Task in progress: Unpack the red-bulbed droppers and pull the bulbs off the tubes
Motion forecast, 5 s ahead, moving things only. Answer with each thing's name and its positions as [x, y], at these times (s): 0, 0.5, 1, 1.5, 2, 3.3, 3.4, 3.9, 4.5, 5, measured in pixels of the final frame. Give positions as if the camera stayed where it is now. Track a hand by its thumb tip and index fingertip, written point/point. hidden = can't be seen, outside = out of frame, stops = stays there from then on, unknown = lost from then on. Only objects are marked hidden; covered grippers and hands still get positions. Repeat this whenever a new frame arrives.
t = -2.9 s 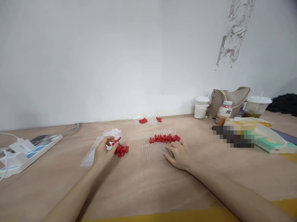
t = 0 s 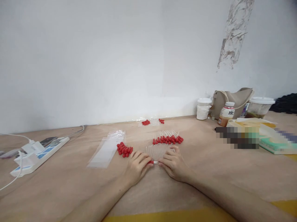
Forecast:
red rubber bulb: [150, 162] [152, 169] [124, 142] [118, 141] [120, 146] hidden hidden hidden hidden hidden
clear dropper tube: [160, 162] [161, 168] [170, 145] [168, 153] [168, 154] hidden hidden hidden hidden hidden
red rubber bulb: hidden hidden hidden hidden hidden hidden [136, 129] [119, 145] stops
left hand: [152, 164]/[152, 160] [152, 168]/[148, 170] [123, 144]/[125, 140] [118, 142]/[116, 141] [124, 146]/[124, 146] [142, 131]/[141, 128] [138, 131]/[137, 129] [120, 148]/[125, 146] [121, 144]/[123, 143] [123, 144]/[124, 146]
right hand: [161, 162]/[158, 162] [165, 167]/[164, 171] [172, 145]/[169, 144] [166, 151]/[166, 150] [165, 153]/[166, 146] [175, 145]/[175, 147] [175, 145]/[175, 146] [170, 139]/[171, 138] stops

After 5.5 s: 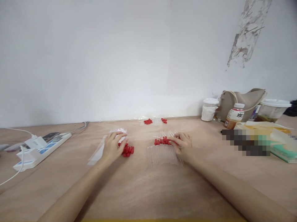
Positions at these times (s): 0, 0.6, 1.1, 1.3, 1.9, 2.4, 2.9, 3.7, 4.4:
red rubber bulb: [171, 141] [162, 162] [178, 153] [180, 144] [181, 149] stops
clear dropper tube: [162, 138] [154, 162] [144, 157] [141, 148] [147, 154] hidden hidden hidden hidden
red rubber bulb: hidden hidden hidden hidden hidden [182, 143] [180, 140] [165, 162] [165, 165]
left hand: [127, 140]/[128, 136] [153, 162]/[154, 162] [141, 158]/[144, 159] [138, 156]/[145, 146] [147, 159]/[149, 151] [153, 168]/[148, 149] [151, 167]/[147, 149] [155, 163]/[155, 164] [154, 164]/[154, 167]
right hand: [172, 141]/[168, 139] [162, 165]/[160, 159] [177, 153]/[175, 153] [181, 146]/[177, 143] [180, 148]/[181, 149] [182, 140]/[183, 142] [178, 135]/[180, 140] [165, 164]/[164, 159] [168, 164]/[165, 166]

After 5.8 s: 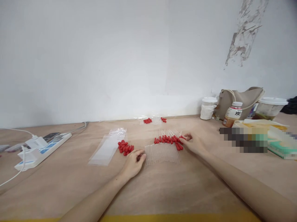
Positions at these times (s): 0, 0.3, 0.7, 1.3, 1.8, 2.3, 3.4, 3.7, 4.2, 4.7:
red rubber bulb: [182, 138] [181, 146] [182, 146] [182, 146] [182, 146] [182, 146] [182, 146] [182, 146] hidden hidden
red rubber bulb: hidden [183, 139] [188, 130] [162, 163] [159, 165] [184, 139] [183, 145] [183, 145] hidden hidden
clear dropper tube: hidden hidden [180, 130] [152, 163] [151, 165] [142, 149] [144, 152] [145, 153] hidden hidden
red rubber bulb: hidden hidden hidden hidden hidden hidden hidden [183, 139] [175, 136] [160, 161]
clear dropper tube: hidden hidden hidden hidden hidden hidden hidden hidden [168, 132] [151, 162]
left hand: [145, 154]/[147, 152] [145, 154]/[147, 154] [145, 153]/[146, 151] [151, 162]/[155, 160] [149, 163]/[152, 164] [138, 153]/[144, 150] [147, 159]/[147, 152] [148, 162]/[147, 153] [144, 157]/[145, 144] [152, 162]/[154, 161]
right hand: [182, 139]/[184, 139] [178, 141]/[176, 138] [183, 130]/[182, 129] [163, 165]/[160, 164] [163, 165]/[161, 166] [184, 140]/[181, 140] [188, 138]/[189, 138] [183, 136]/[185, 140] [178, 137]/[178, 138] [165, 159]/[165, 162]

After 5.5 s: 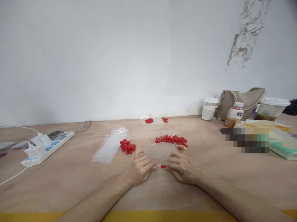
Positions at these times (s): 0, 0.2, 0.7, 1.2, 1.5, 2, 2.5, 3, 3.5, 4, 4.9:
red rubber bulb: [164, 166] [164, 166] [187, 136] [185, 143] [185, 145] [185, 145] hidden hidden hidden hidden hidden
clear dropper tube: [155, 166] [156, 166] [141, 145] [144, 150] [144, 151] hidden hidden hidden hidden hidden hidden
red rubber bulb: hidden hidden hidden hidden hidden [185, 140] [173, 142] [162, 156] [162, 160] [180, 144] [183, 144]
clear dropper tube: hidden hidden hidden hidden hidden hidden [162, 142] [153, 157] [154, 161] [146, 154] [141, 149]
left hand: [154, 165]/[155, 166] [154, 166]/[155, 166] [138, 152]/[144, 142] [143, 152]/[147, 145] [148, 157]/[149, 149] [148, 159]/[148, 149] [146, 155]/[146, 142] [152, 158]/[154, 158] [151, 160]/[154, 161] [143, 155]/[146, 155] [136, 156]/[143, 149]
right hand: [168, 166]/[165, 168] [169, 167]/[165, 169] [186, 139]/[185, 135] [182, 144]/[183, 144] [186, 139]/[186, 140] [182, 138]/[187, 142] [171, 143]/[169, 138] [163, 157]/[161, 155] [166, 160]/[164, 162] [179, 146]/[175, 145] [180, 144]/[180, 145]

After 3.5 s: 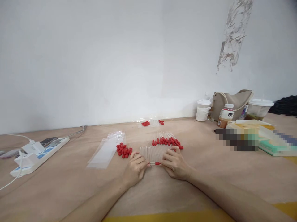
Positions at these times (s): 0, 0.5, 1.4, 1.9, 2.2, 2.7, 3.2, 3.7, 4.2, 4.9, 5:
red rubber bulb: [158, 163] [176, 146] [179, 146] [179, 146] [180, 146] [181, 147] hidden hidden hidden hidden hidden
clear dropper tube: [150, 164] [143, 158] [138, 153] [140, 155] hidden hidden hidden hidden hidden hidden hidden
red rubber bulb: hidden hidden hidden hidden hidden hidden [180, 139] [168, 156] [159, 167] [181, 134] [185, 135]
clear dropper tube: hidden hidden hidden hidden hidden hidden [175, 132] [154, 154] [150, 168] [137, 149] [136, 150]
left hand: [147, 164]/[150, 164] [140, 159]/[142, 159] [133, 160]/[140, 152] [142, 159]/[142, 153] [142, 160]/[142, 152] [142, 160]/[141, 152] [145, 169]/[141, 149] [144, 160]/[142, 147] [151, 168]/[153, 170] [134, 155]/[139, 145] [133, 158]/[139, 145]
right hand: [162, 163]/[161, 165] [174, 148]/[171, 148] [176, 147]/[176, 147] [176, 146]/[175, 147] [176, 145]/[175, 145] [179, 137]/[182, 141] [176, 132]/[177, 135] [167, 156]/[165, 157] [160, 167]/[161, 167] [182, 136]/[181, 134] [183, 137]/[182, 136]

